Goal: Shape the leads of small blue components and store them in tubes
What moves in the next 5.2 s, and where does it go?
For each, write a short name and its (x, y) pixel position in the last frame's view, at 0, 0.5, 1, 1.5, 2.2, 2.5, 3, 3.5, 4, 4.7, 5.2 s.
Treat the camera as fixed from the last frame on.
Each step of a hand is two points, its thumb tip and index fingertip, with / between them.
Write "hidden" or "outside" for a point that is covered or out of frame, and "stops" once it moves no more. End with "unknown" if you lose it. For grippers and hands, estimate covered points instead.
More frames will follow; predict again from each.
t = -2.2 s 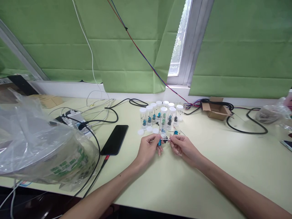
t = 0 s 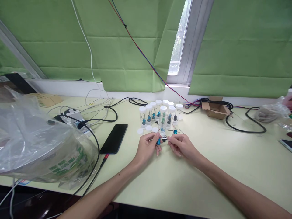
right hand: (167, 136)/(170, 147) (168, 138)/(172, 147) (168, 135)/(169, 146) (171, 139)/(167, 137) (170, 139)/(168, 141) (168, 139)/(168, 144) (167, 138)/(172, 147) (168, 137)/(175, 146) (169, 140)/(167, 136) (170, 139)/(167, 142) (167, 139)/(168, 145)

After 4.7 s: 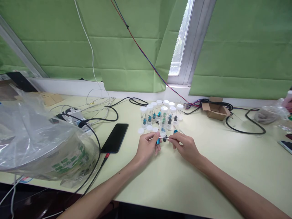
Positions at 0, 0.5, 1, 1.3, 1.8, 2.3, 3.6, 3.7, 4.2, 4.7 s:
right hand: (170, 139)/(168, 142) (167, 138)/(169, 145) (167, 138)/(170, 145) (168, 136)/(169, 144) (170, 140)/(166, 136) (173, 140)/(167, 140) (168, 136)/(170, 146) (168, 136)/(170, 146) (169, 137)/(171, 145) (169, 135)/(170, 143)

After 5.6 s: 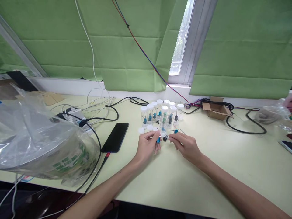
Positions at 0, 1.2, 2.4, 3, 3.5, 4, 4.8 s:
left hand: (161, 130)/(161, 142) (163, 132)/(163, 142) (162, 130)/(161, 142) (162, 130)/(162, 141) (162, 132)/(162, 142) (162, 132)/(163, 142) (159, 129)/(160, 134)
right hand: (172, 138)/(168, 140) (168, 136)/(173, 145) (169, 134)/(170, 140) (172, 140)/(167, 140) (170, 139)/(170, 143) (169, 138)/(172, 144) (172, 138)/(170, 140)

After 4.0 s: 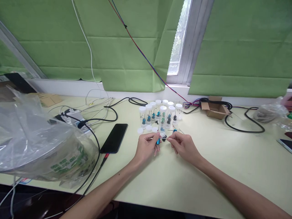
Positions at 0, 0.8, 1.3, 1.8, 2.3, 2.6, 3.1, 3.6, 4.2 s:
thin metal rod tool: (164, 138) (165, 137) (164, 144) (167, 144) stops
left hand: (161, 132)/(161, 142) (158, 129)/(159, 135) (159, 129)/(159, 135) (158, 129)/(158, 134) (165, 137)/(165, 138) (168, 141)/(168, 141) (165, 138)/(165, 140) (163, 136)/(159, 133) (161, 132)/(161, 136)
right hand: (168, 138)/(171, 144) (171, 138)/(168, 140) (168, 142)/(169, 148) (169, 141)/(170, 146) (169, 138)/(167, 141) (170, 139)/(166, 138) (167, 142)/(162, 142) (168, 142)/(163, 140) (167, 142)/(167, 143)

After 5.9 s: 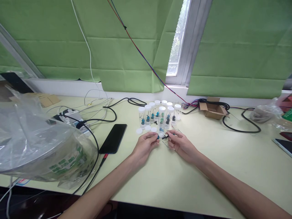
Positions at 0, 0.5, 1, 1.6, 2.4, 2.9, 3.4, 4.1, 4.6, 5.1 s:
left hand: (158, 136)/(158, 134) (161, 134)/(159, 135) (160, 132)/(160, 136) (159, 131)/(160, 137) (159, 132)/(161, 141) (160, 132)/(161, 142) (161, 133)/(162, 141) (163, 140)/(165, 140) (160, 141)/(161, 145) (160, 139)/(164, 139)
right hand: (169, 133)/(168, 134) (166, 136)/(168, 137) (167, 135)/(168, 138) (165, 139)/(165, 137) (165, 141)/(164, 139) (165, 141)/(164, 140) (166, 141)/(165, 140) (167, 140)/(165, 138) stops

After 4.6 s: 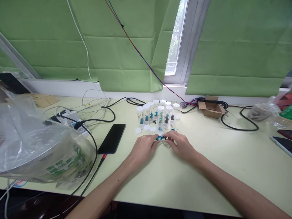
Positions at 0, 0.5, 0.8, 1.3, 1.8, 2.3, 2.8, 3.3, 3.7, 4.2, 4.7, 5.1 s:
left hand: (159, 141)/(160, 144) (159, 138)/(163, 138) stops
right hand: (166, 139)/(163, 138) (166, 138)/(164, 137) (166, 139)/(164, 137) (166, 138)/(165, 136) (166, 139)/(166, 140) (166, 138)/(168, 142) (166, 136)/(171, 144) (166, 137)/(165, 136) (165, 139)/(165, 137) (166, 137)/(168, 143) (166, 135)/(170, 143) (165, 139)/(164, 134)

